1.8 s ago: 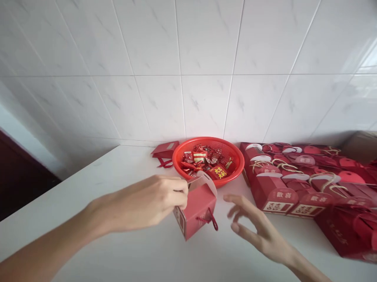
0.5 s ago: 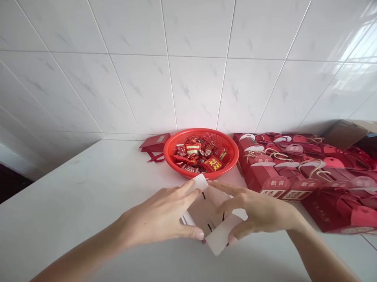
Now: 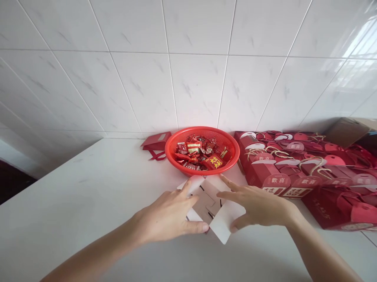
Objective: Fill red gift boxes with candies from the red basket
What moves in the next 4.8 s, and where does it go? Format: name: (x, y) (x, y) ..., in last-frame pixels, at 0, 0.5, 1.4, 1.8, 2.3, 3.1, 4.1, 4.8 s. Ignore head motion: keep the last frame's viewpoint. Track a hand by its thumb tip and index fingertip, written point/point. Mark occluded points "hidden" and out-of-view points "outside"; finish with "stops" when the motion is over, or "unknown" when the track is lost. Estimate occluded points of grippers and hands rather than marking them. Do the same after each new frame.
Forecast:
handful of red wrapped candies: hidden hidden (213, 144) (214, 143) (223, 137) (223, 137) (225, 139) (226, 140)
left hand: (207, 229)/(206, 210) (200, 188)/(203, 180) (207, 144)/(206, 148) (212, 135)/(215, 136) (212, 148)/(210, 146) (210, 132)/(215, 130) (209, 142)/(211, 135) (203, 134)/(210, 131)
right hand: (231, 231)/(213, 201) (236, 196)/(223, 178) (213, 143)/(215, 140) (216, 134)/(216, 137) (223, 134)/(228, 135) (226, 129)/(227, 133) stops

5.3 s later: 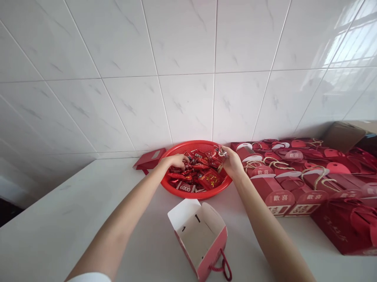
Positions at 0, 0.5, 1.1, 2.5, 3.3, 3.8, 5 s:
left hand: (182, 170)/(189, 165) (194, 155)/(192, 155) (195, 151)/(194, 152) (205, 173)/(207, 168) (204, 149)/(205, 154) (201, 156)/(194, 157) (205, 162)/(206, 160)

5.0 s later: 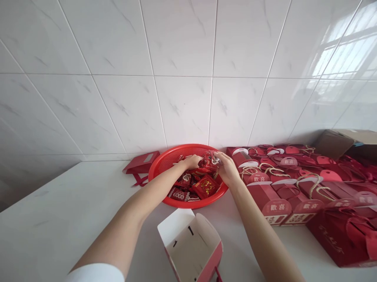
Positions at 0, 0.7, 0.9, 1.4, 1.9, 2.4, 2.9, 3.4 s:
handful of red wrapped candies: (214, 161) (214, 161) (214, 161) (214, 159) (211, 184) (209, 179) (208, 172) (204, 164)
red candy packet with white label: hidden (195, 153) (194, 153) (198, 149) (183, 191) (176, 190) (187, 175) hidden
left hand: (201, 167)/(201, 165) (195, 160)/(193, 157) (197, 157)/(193, 155) (206, 156)/(205, 150) (193, 195)/(190, 203) (184, 192)/(179, 204) (198, 180)/(202, 167) (204, 173)/(200, 157)
right hand: (213, 152)/(214, 153) (213, 152)/(214, 154) (213, 152)/(215, 154) (214, 151)/(216, 152) (206, 182)/(210, 176) (205, 177)/(210, 172) (206, 168)/(209, 167) (205, 164)/(206, 161)

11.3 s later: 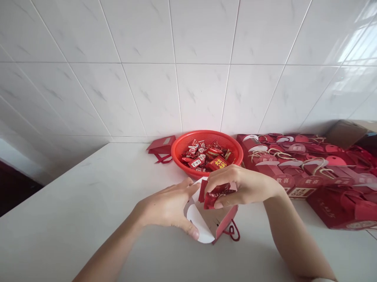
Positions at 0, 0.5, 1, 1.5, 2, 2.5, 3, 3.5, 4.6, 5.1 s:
handful of red wrapped candies: (214, 193) (221, 197) (214, 211) stops
small red and white wrapped candy: hidden hidden hidden hidden hidden hidden hidden (198, 141) (204, 142) (221, 189)
right hand: (215, 210)/(208, 206) (221, 209)/(216, 208) (221, 195)/(209, 199) (241, 179)/(227, 174) (268, 162)/(254, 160) (272, 159)/(256, 160) (269, 160)/(254, 158) (260, 161)/(246, 157) (251, 161)/(238, 154) (249, 167)/(233, 166)

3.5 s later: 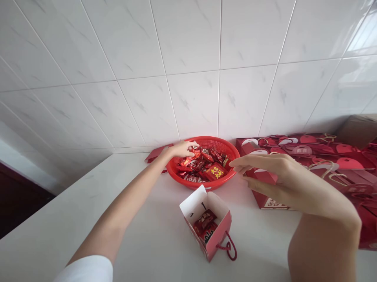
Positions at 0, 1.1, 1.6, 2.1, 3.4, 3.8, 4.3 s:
red gift box with cord handles: (207, 222) (207, 222) (207, 222) (205, 226) (209, 232) (209, 233) (227, 231)
small red and white wrapped candy: (193, 150) (198, 150) (207, 205) hidden hidden hidden hidden
left hand: (196, 156)/(201, 149) (201, 155)/(203, 149) (204, 204)/(213, 198) (190, 228)/(199, 208) (208, 238)/(207, 218) (213, 235)/(210, 214) (235, 199)/(233, 168)
right hand: (244, 175)/(230, 169) (236, 174)/(224, 165) (234, 180)/(219, 179) (224, 221)/(222, 217) (223, 228)/(231, 226) (236, 222)/(243, 228) (222, 206)/(226, 193)

